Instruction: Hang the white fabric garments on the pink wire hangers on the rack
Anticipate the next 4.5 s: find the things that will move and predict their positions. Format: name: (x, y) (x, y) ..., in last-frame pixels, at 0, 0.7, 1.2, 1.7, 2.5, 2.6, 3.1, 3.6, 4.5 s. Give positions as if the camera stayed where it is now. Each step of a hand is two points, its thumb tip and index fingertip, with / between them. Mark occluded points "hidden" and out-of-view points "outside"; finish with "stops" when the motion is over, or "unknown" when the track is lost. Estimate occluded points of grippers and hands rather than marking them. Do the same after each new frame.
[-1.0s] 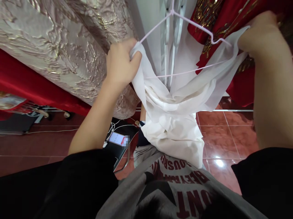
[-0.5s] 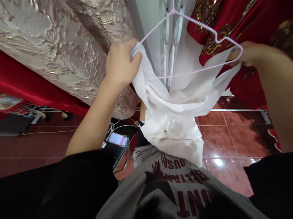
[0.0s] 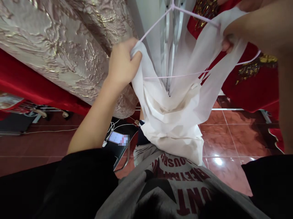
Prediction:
white fabric garment: (173, 113) (171, 113) (172, 115) (173, 116) (174, 115) (174, 115) (170, 119) stops
pink wire hanger: (179, 49) (170, 48) (171, 50) (164, 52) (170, 53) (169, 53) (172, 53) (182, 51) (192, 49)
left hand: (136, 55)/(141, 58) (130, 58)/(129, 47) (130, 79)/(132, 74) (143, 69)/(148, 77) (149, 73)/(150, 78) (148, 73)/(150, 78) (157, 88)/(153, 80) (117, 74)/(115, 58) (128, 84)/(117, 51)
right hand: (224, 33)/(216, 12) (174, 77)/(169, 71) (174, 81)/(169, 75) (185, 77)/(186, 68) (243, 43)/(240, 33) (250, 56)/(248, 46) (176, 72)/(177, 67) (184, 74)/(189, 64) (191, 71)/(197, 62)

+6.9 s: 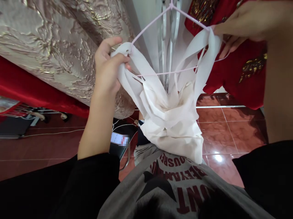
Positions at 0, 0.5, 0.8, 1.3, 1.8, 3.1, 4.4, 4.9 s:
pink wire hanger: (173, 47) (177, 47) (178, 47) (167, 52) (169, 52) (169, 53) (182, 50) (178, 51)
left hand: (123, 59)/(121, 41) (129, 62)/(133, 54) (118, 56)/(129, 55) (132, 83)/(130, 77) (138, 76)/(145, 81) (135, 74)/(140, 83) (144, 73)/(147, 81) (129, 87)/(121, 79)
right hand: (236, 5)/(219, 23) (167, 81)/(162, 70) (168, 76)/(164, 77) (158, 88)/(153, 79) (193, 82)/(202, 71) (204, 68)/(213, 79) (205, 77)/(204, 71) (179, 76)/(182, 76)

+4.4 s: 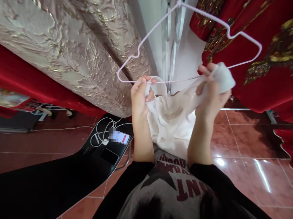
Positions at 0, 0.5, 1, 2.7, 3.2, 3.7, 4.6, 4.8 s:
white fabric garment: (174, 117) (169, 118) (168, 118) (171, 115) (171, 114) (169, 113) (167, 115) (168, 115)
pink wire hanger: (185, 51) (181, 52) (180, 52) (177, 47) (179, 46) (179, 47) (174, 51) (176, 51)
left hand: (147, 73)/(149, 81) (132, 86)/(124, 78) (121, 44)/(114, 9) (136, 46)/(141, 44) (138, 48)/(136, 38) (141, 48)/(139, 41) (140, 83)/(130, 82) (143, 82)/(137, 82)
right hand: (208, 78)/(207, 72) (182, 76)/(184, 76) (180, 77)/(183, 80) (237, 47)/(229, 47) unknown

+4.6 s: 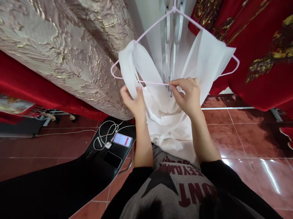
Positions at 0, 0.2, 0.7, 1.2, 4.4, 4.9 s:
pink wire hanger: (174, 54) (176, 53) (174, 55) (174, 55) (183, 53) (185, 53)
left hand: (142, 86)/(132, 86) (144, 85)/(138, 85) (143, 90)/(143, 87) (107, 51)/(99, 28) (108, 80)/(91, 57) (144, 58)/(148, 49)
right hand: (173, 86)/(169, 86) (173, 86)/(170, 87) (172, 87)/(170, 88) (171, 85)/(170, 87) (184, 77)/(194, 63) (184, 79)/(190, 68)

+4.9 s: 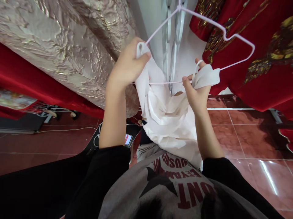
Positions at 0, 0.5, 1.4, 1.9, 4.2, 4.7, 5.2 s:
white fabric garment: (170, 117) (175, 117) (175, 115) (173, 115) (171, 119) (171, 121) (176, 120)
pink wire hanger: (184, 52) (183, 51) (180, 48) (178, 48) (172, 54) (167, 53) (168, 53)
right hand: (183, 78)/(189, 67) (281, 61)/(261, 44) unknown

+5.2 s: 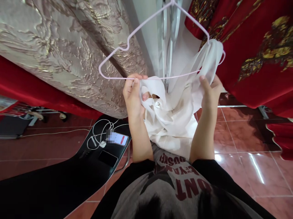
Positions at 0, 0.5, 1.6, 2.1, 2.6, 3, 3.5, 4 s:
white fabric garment: (174, 119) (175, 117) (169, 119) (163, 116) (171, 112) (174, 113) stops
pink wire hanger: (166, 50) (168, 51) (177, 50) (176, 51) (185, 44) (175, 45) (173, 45) (176, 45)
left hand: (139, 75)/(142, 79) (139, 75)/(141, 81) (137, 92)/(133, 84) (100, 43)/(86, 12) (138, 52)/(146, 47) (128, 47)/(136, 46) (127, 45)/(137, 45) (129, 48)/(138, 48)
right hand: (202, 77)/(207, 73) (210, 68)/(206, 75) (186, 81)/(190, 73) (183, 81)/(187, 77) (214, 74)/(210, 65) (280, 49)/(250, 40) outside/(258, 57) (233, 10)/(246, 36)

